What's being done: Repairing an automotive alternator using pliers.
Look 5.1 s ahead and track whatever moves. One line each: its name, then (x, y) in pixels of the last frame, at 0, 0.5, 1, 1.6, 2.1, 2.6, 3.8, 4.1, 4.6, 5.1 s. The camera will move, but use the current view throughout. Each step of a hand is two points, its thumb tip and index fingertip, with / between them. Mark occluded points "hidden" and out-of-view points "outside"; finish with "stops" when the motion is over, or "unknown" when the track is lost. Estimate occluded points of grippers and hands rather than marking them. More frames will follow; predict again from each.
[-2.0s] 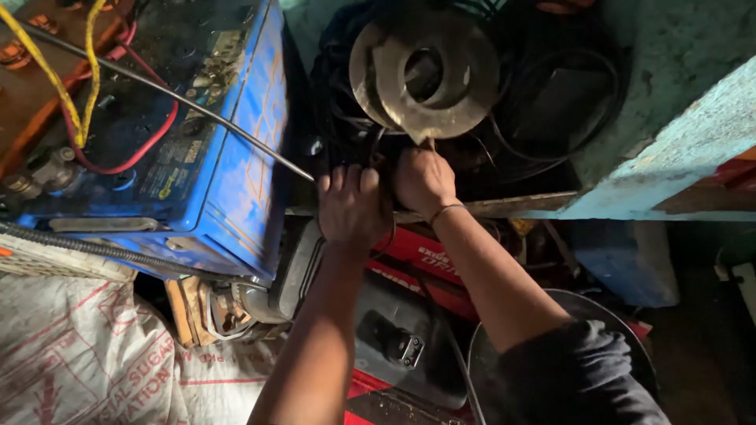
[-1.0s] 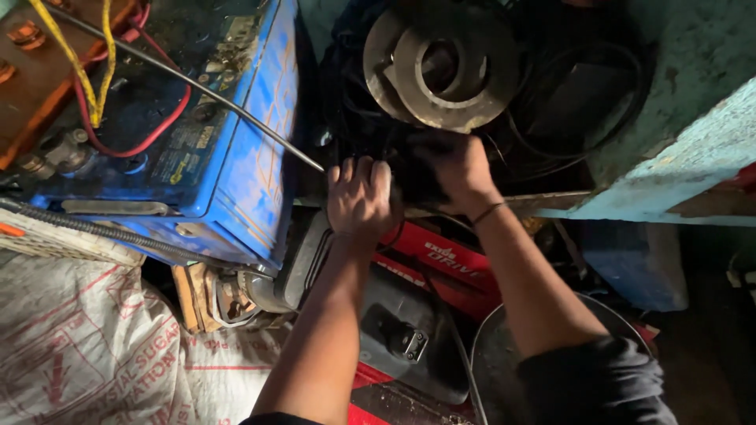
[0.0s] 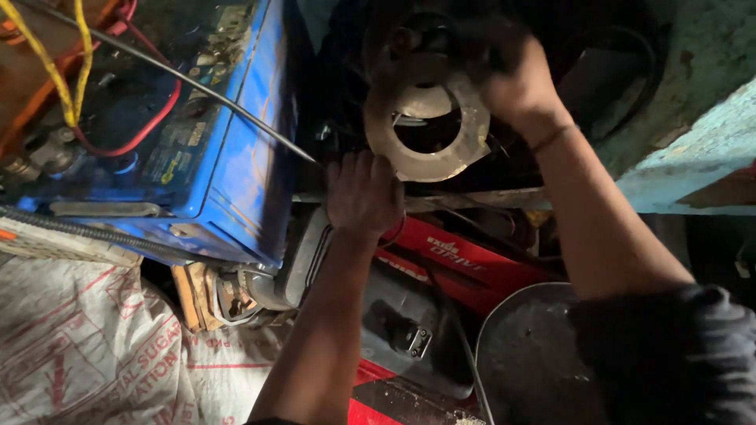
flat metal ring plate with tabs: (426, 120) (414, 60) (372, 50) stops
flat metal ring plate: (419, 38) (422, 43) (425, 47) (402, 23) stops
left hand: (396, 183)/(383, 169) (397, 179)/(384, 163) (387, 178)/(374, 172) (376, 168)/(369, 162) (377, 170)/(366, 160) (368, 161)/(358, 158) (367, 163)/(354, 151) (368, 174)/(350, 162) (368, 174)/(350, 162) (368, 171)/(351, 154)
right hand: (471, 64)/(462, 35) (472, 95)/(486, 61) (464, 60)/(479, 35) (443, 151)/(421, 139) (456, 166)/(446, 145) (523, 125)/(523, 113) (442, 135)/(444, 129) (434, 153)/(441, 154) (426, 151)/(434, 149) (418, 135)/(440, 129)

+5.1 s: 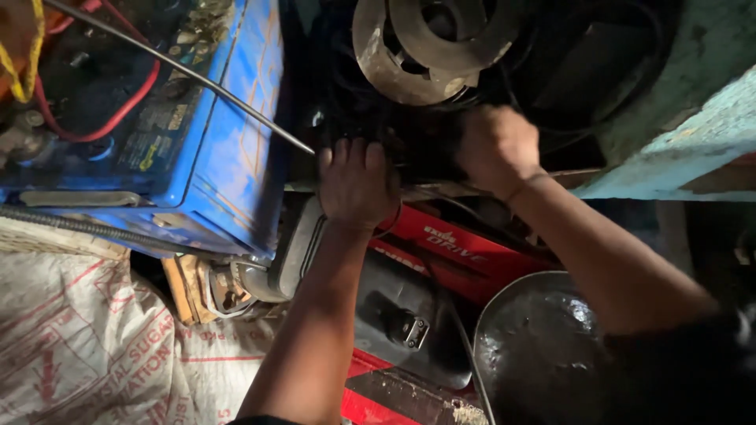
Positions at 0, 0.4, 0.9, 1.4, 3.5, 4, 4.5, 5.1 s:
small bronze bushing: hidden (479, 171) hidden hidden hidden outside outside outside
left hand: (391, 170)/(377, 150) (386, 164)/(376, 158) (388, 160)/(377, 151) (386, 167)/(374, 153) outside outside outside outside
right hand: (447, 139)/(471, 135) (497, 136)/(487, 154) (583, 158)/(573, 166) (511, 140)/(513, 132) unknown

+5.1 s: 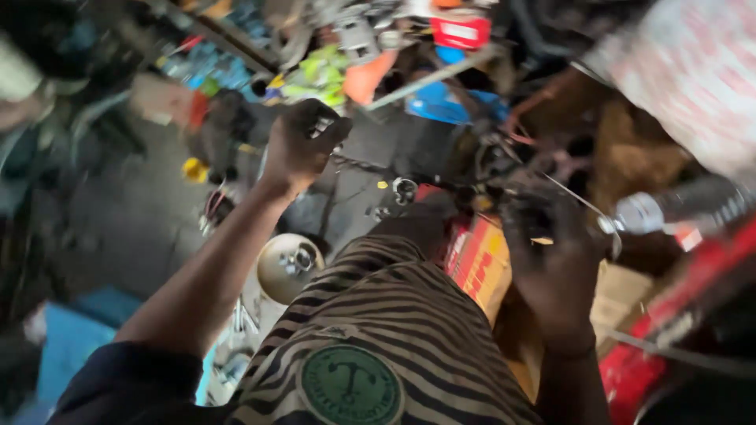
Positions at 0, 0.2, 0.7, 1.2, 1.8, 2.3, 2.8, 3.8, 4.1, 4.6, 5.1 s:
starter armature with pinion gear: hidden (154, 269) (154, 269) (154, 269) (154, 269) (154, 269) (154, 269) (154, 269) (154, 269) (144, 292) (164, 285)
small bronze bushing: (456, 156) (405, 120) (264, 33) (151, 50) outside outside outside outside (31, 267) (126, 246) (111, 250)
left hand: (343, 121)/(337, 126) (297, 111)/(288, 114) (201, 81)/(198, 80) (120, 162)/(126, 165) outside/(11, 204) outside outside outside (22, 303)/(23, 303) (110, 316)/(107, 326) (125, 307)/(125, 317)
right hand: (502, 206)/(518, 193) (416, 144)/(414, 119) (280, 49)/(273, 29) (145, 51)/(144, 40) outside outside outside outside (14, 281)/(9, 292) (132, 242)/(126, 245) (112, 246)/(109, 254)

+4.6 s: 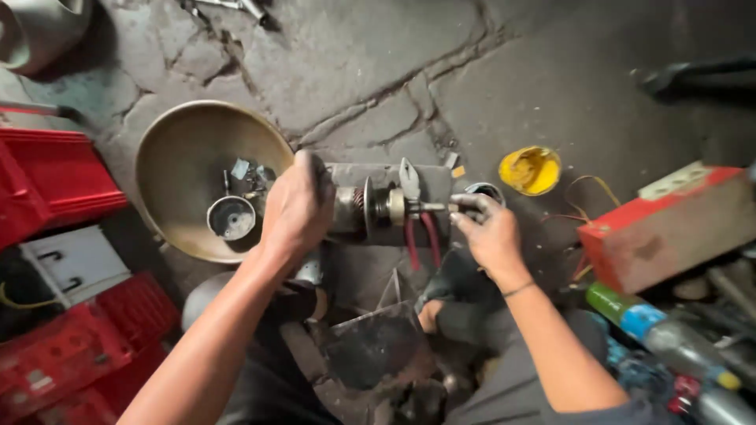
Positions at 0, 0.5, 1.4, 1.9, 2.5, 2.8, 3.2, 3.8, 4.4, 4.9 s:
starter armature with pinion gear: (360, 208) (362, 226) (351, 202) (347, 203) (353, 185) (379, 172) (396, 194) (369, 215) stops
small bronze bushing: (454, 208) (454, 208) (430, 185) hidden hidden hidden hidden hidden hidden hidden
left hand: (330, 190)/(313, 181) (341, 199)/(324, 193) (333, 185)/(316, 179) (309, 176)/(290, 175) (292, 176)/(286, 181) (321, 163)/(310, 159) (325, 153)/(330, 152) (356, 195)/(358, 175) (351, 197)/(360, 179) (345, 199)/(349, 160)
right hand: (454, 222)/(455, 207) (460, 216)/(450, 200) (434, 183)/(419, 183) (419, 172)/(423, 192) (423, 146)/(426, 170) (413, 123)/(438, 148) (390, 169)/(433, 187) (331, 204)/(368, 187) (336, 188)/(371, 180) (336, 188)/(370, 177)

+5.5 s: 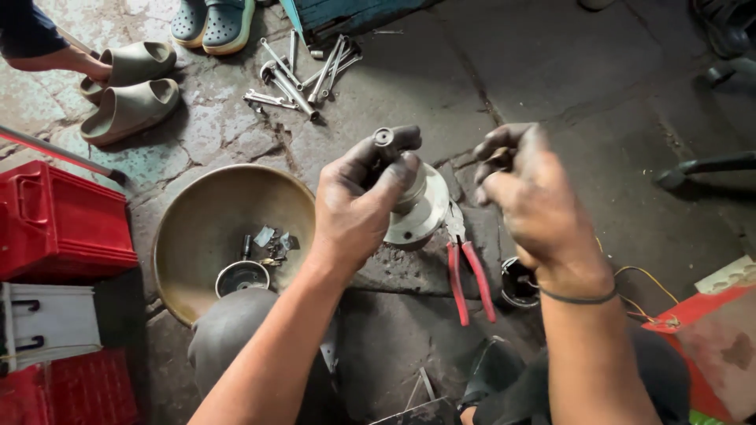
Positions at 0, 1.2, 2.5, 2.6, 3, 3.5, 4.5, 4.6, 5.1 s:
starter armature with pinion gear: (410, 198) (431, 204) (423, 212) stops
small bronze bushing: (501, 157) (407, 146) (418, 139) (419, 140) (430, 138) (434, 142) (425, 135) (425, 135) (420, 139)
left hand: (412, 164)/(418, 140) (433, 174)/(434, 155) (439, 161)/(426, 124) (439, 159)/(428, 125) (437, 160)/(433, 133) (438, 164)/(430, 128) stops
right hand: (480, 178)/(484, 144) (431, 150)/(398, 95) (444, 137)/(420, 117) (443, 135)/(423, 119) (453, 134)/(441, 122) (458, 146)/(446, 127) (451, 139)/(437, 124) (449, 137)/(434, 122) (443, 146)/(428, 126)

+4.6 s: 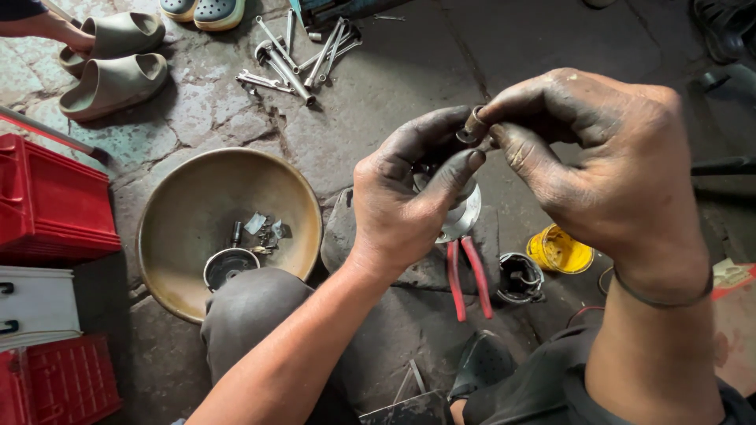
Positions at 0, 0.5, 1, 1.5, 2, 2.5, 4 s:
starter armature with pinion gear: (457, 207) (458, 208) (457, 208) (452, 203) (445, 211) (445, 225) (450, 233)
red-handled pliers: (464, 263) (464, 263) (464, 263) (464, 263) (459, 267) (493, 293) (492, 148)
small bronze bushing: (475, 123) (468, 127) (466, 128) (462, 124) (457, 128) (463, 137) (464, 154)
left hand: (475, 160)/(466, 117) (476, 158)/(468, 118) (474, 157)/(466, 119) (460, 150)/(460, 117) (456, 154)/(454, 122) (464, 161)/(460, 129) (466, 170)/(463, 143)
right hand: (501, 127)/(489, 110) (493, 136)/(480, 114) (492, 144)/(480, 115) (490, 142)/(477, 104) (453, 260)/(455, 221) (454, 239)/(474, 238) (576, 172)/(526, 75)

